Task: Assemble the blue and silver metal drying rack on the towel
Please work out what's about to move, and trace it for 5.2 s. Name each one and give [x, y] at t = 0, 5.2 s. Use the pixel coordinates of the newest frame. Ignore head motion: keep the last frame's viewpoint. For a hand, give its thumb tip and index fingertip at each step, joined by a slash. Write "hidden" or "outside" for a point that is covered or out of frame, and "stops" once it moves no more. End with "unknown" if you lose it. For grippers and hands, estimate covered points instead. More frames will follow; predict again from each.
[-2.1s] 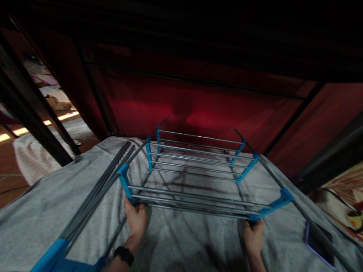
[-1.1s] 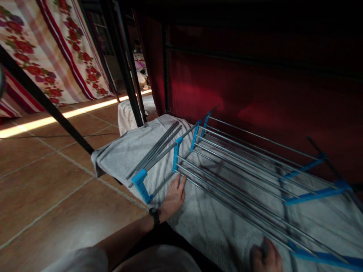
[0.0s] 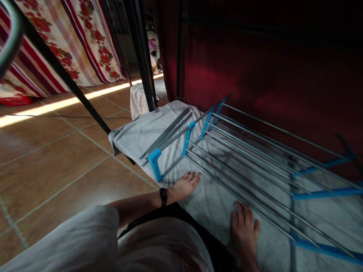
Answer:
right hand: [237, 222]/[232, 216] [252, 220]/[250, 213]

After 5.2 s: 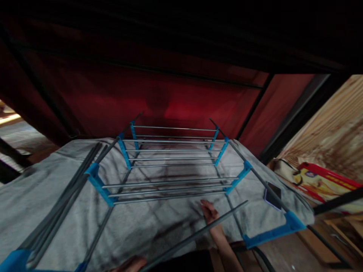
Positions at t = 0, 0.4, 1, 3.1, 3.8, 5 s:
silver metal rod: hidden [170, 224] [167, 211] [175, 214] [180, 212] [179, 212]
right hand: [203, 208]/[201, 204] [217, 209]/[214, 207] [215, 208]/[212, 209] [200, 216]/[198, 213] [202, 219]/[198, 214] [209, 214]/[210, 203]

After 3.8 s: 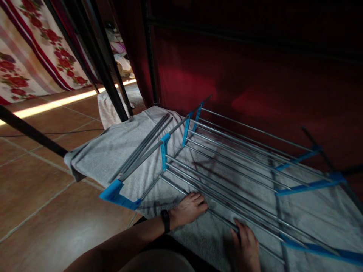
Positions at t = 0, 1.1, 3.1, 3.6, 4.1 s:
silver metal rod: [213, 212] [212, 212] [206, 208] [211, 211] [217, 213]
right hand: [234, 238]/[230, 228] [248, 243]/[252, 231] [257, 246]/[252, 235] [276, 254]/[273, 239] [323, 267]/[325, 257]

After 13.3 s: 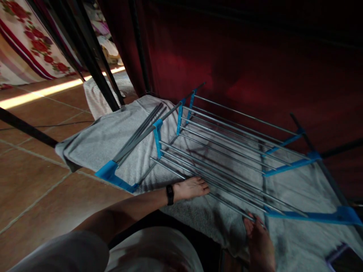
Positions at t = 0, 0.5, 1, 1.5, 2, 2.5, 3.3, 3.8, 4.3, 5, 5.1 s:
silver metal rod: [205, 191] [196, 186] [189, 183] [205, 187] [223, 187] [228, 177] [228, 175] [227, 171] [225, 170] [227, 168] [227, 168]
left hand: [202, 190]/[203, 192] [203, 194]/[209, 192] [202, 194]/[219, 197] [208, 191]/[223, 193] [226, 190]/[233, 186] [234, 181]/[248, 179] [248, 181]/[261, 180] [249, 179]/[262, 179] [249, 178]/[263, 179] [255, 179]/[264, 181] [257, 179]/[264, 182]

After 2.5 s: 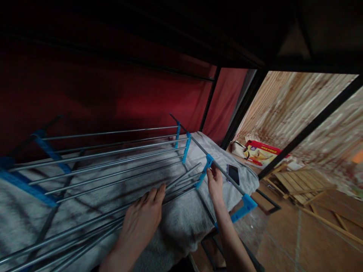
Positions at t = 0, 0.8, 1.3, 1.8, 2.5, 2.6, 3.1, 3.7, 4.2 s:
silver metal rod: [145, 205] [143, 202] [140, 200] [139, 200] [137, 198] [137, 197] [138, 194] [123, 199] [117, 202]
left hand: [152, 202]/[163, 187] [161, 190]/[172, 179] [161, 189]/[172, 178] [162, 187]/[173, 177] [164, 184]/[174, 177] [165, 184]/[174, 179] [169, 180]/[174, 180] [147, 189]/[165, 173] [50, 257]/[53, 256]
right hand: [209, 169]/[208, 163] [207, 167]/[206, 163] [207, 167]/[206, 163] [207, 166]/[206, 164] [207, 167]/[206, 163] [207, 167]/[206, 163] [207, 167]/[206, 165] [206, 180]/[211, 169] [166, 199]/[159, 188]

